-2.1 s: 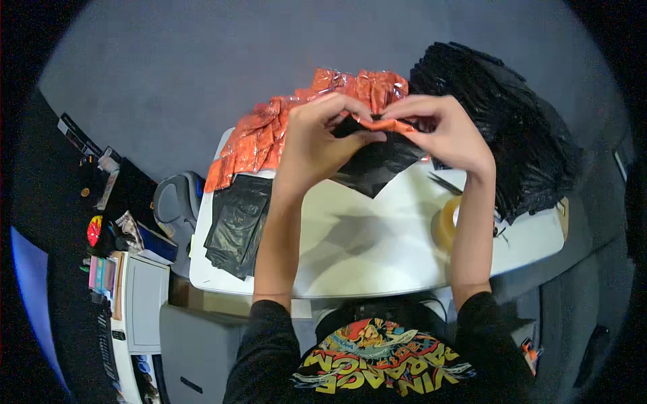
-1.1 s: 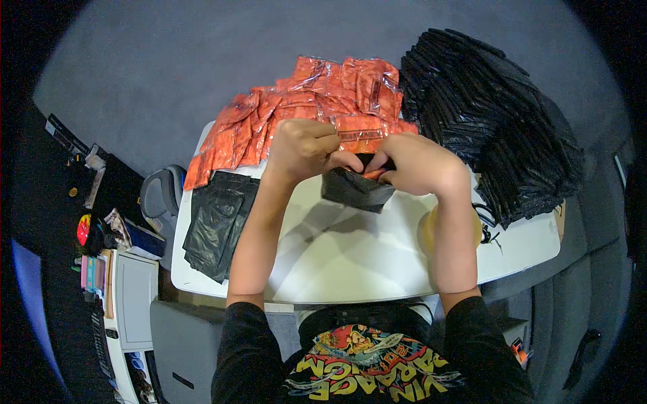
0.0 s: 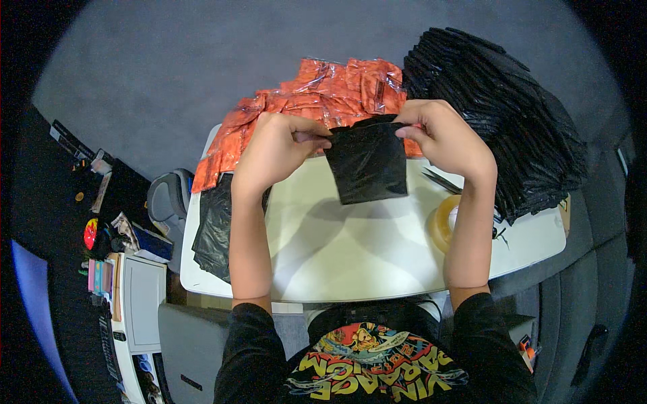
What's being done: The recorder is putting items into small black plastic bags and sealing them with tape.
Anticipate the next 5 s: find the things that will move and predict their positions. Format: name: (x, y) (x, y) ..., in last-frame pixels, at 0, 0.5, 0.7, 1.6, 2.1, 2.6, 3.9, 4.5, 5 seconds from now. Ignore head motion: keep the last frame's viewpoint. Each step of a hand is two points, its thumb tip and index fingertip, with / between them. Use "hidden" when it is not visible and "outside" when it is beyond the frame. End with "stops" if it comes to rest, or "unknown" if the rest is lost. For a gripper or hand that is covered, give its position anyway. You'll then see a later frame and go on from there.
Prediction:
small black plastic bag: (368, 164) (348, 168) (349, 139) (301, 124) (321, 63) (330, 89) (378, 70) (352, 234) (356, 243)
left hand: (326, 148)/(324, 138) (312, 140)/(311, 133) (304, 142)/(303, 137) (265, 85)/(249, 74) (331, 107)/(312, 81) (339, 105)/(327, 90) (378, 116)/(361, 92) (232, 80)/(229, 58) (297, 83)/(298, 66)
right hand: (408, 135)/(403, 129) (401, 135)/(394, 132) (388, 124)/(378, 120) (311, 136)/(314, 99) (343, 113)/(344, 105) (344, 111)/(347, 94) (385, 84)/(393, 66) (374, 257)/(353, 224) (330, 238)/(324, 206)

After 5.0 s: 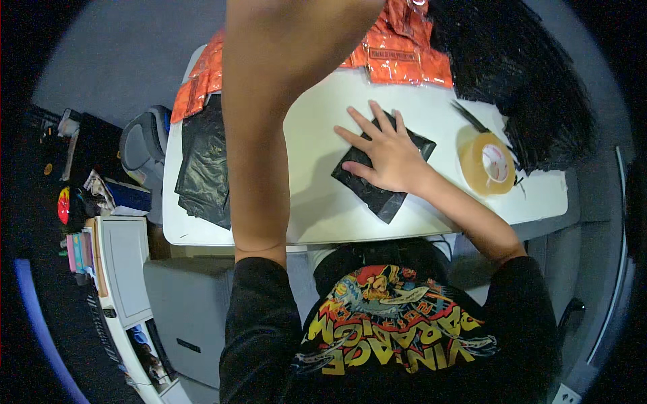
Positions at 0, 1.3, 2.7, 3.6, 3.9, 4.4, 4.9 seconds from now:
small black plastic bag: (382, 172) (349, 105) (381, 162) stops
roll of clear packing tape: (487, 164) (487, 164) (416, 67) (384, 95) (380, 95) (383, 93) (386, 97)
left hand: outside outside (425, 87)/(426, 65) (393, 102)/(393, 91) (390, 107)/(391, 95) (395, 104)/(404, 81) (405, 88)/(411, 85)
right hand: (349, 166)/(343, 128) (369, 168)/(344, 142) (428, 111)/(438, 81) (396, 121)/(399, 105) (394, 122)/(396, 106) (394, 120)/(397, 105) (399, 108)/(402, 100)

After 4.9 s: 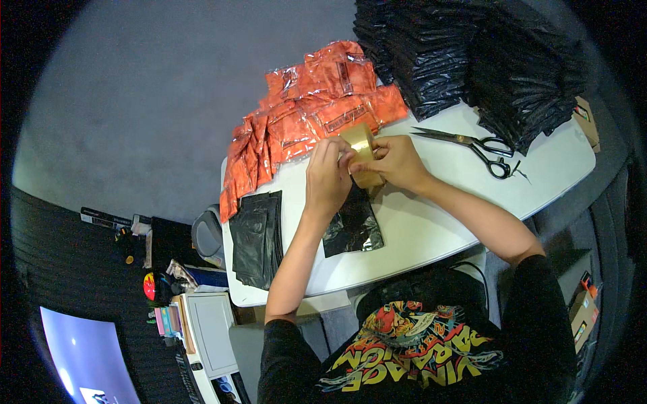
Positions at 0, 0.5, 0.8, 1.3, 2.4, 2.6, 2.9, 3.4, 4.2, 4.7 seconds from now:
roll of clear packing tape: (362, 154) (367, 156) (374, 159) (376, 155) (377, 156) (376, 157) (377, 158) (378, 155) (382, 153) (386, 150)
left hand: (347, 152)/(346, 149) (353, 152)/(349, 143) (362, 164)/(355, 148) (369, 166)/(357, 140) (361, 159)/(358, 154) (360, 159)/(356, 155) (357, 160)/(356, 156) (359, 156)/(354, 153) (366, 156)/(359, 154) (367, 155)/(361, 154)
right hand: (355, 169)/(362, 156) (368, 143)/(365, 134) (375, 150)/(371, 143) (378, 150)/(376, 146) (378, 155)/(379, 143) (379, 155)/(378, 146) (381, 156)/(380, 149) (381, 152)/(378, 144) (380, 142)/(386, 141) (386, 141)/(390, 135)

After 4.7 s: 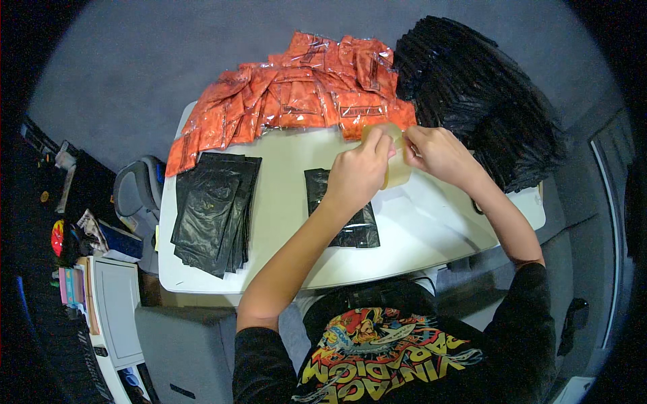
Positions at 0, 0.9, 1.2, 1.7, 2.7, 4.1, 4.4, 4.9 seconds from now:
roll of clear packing tape: (391, 156) (391, 157) (389, 154) (390, 153) (388, 154) (388, 151) (387, 149) (385, 144)
left hand: (388, 153)/(382, 150) (392, 156)/(383, 149) (389, 148)/(381, 144) (390, 148)/(382, 144) (387, 142)/(378, 137) (393, 170)/(384, 129) (393, 177)/(384, 133) (392, 171)/(382, 128)
right hand: (407, 147)/(413, 144) (409, 152)/(417, 148) (410, 159)/(416, 153) (412, 145)/(409, 139) (406, 154)/(411, 147) (403, 148)/(400, 142) (401, 145)/(402, 140) (400, 158)/(404, 142)

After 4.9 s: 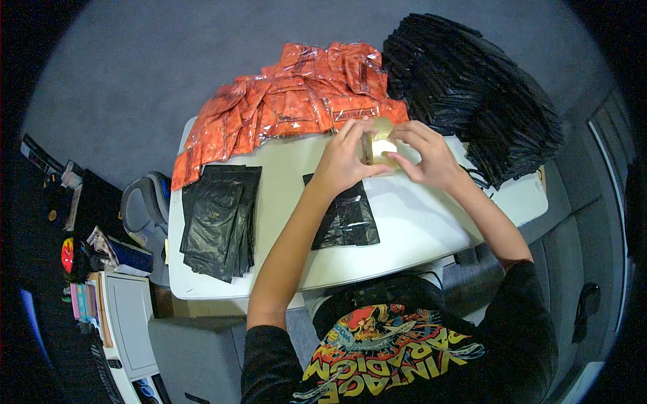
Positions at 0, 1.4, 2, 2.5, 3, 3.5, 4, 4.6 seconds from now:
left hand: (389, 169)/(374, 128) (385, 178)/(382, 124) (385, 176)/(383, 123) (383, 174)/(375, 123) (385, 174)/(405, 149) (389, 162)/(398, 153) (382, 159)/(394, 148) (400, 194)/(412, 183)
right hand: (394, 156)/(396, 139) (402, 169)/(393, 162) (402, 173)/(395, 162) (402, 179)/(398, 169) (404, 188)/(400, 177) (411, 151)/(398, 90) (374, 177)/(376, 112) (385, 178)/(380, 115)

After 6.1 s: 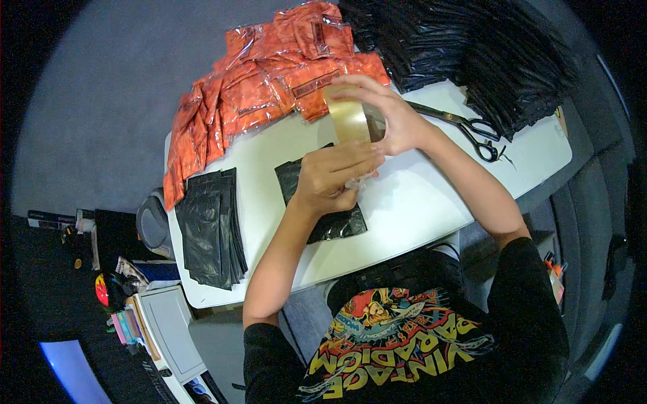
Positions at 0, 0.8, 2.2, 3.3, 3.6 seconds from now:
roll of clear packing tape: (353, 117) (344, 111) (340, 99) (335, 103) (351, 111)
left hand: (367, 173)/(382, 162) (357, 175)/(382, 159) (344, 134)/(329, 75) (345, 135)/(323, 70) (358, 144)/(338, 96)
right hand: (364, 143)/(334, 96) (354, 141)/(341, 129) (353, 121)/(340, 119) (363, 146)/(351, 144) (383, 133)/(362, 124)

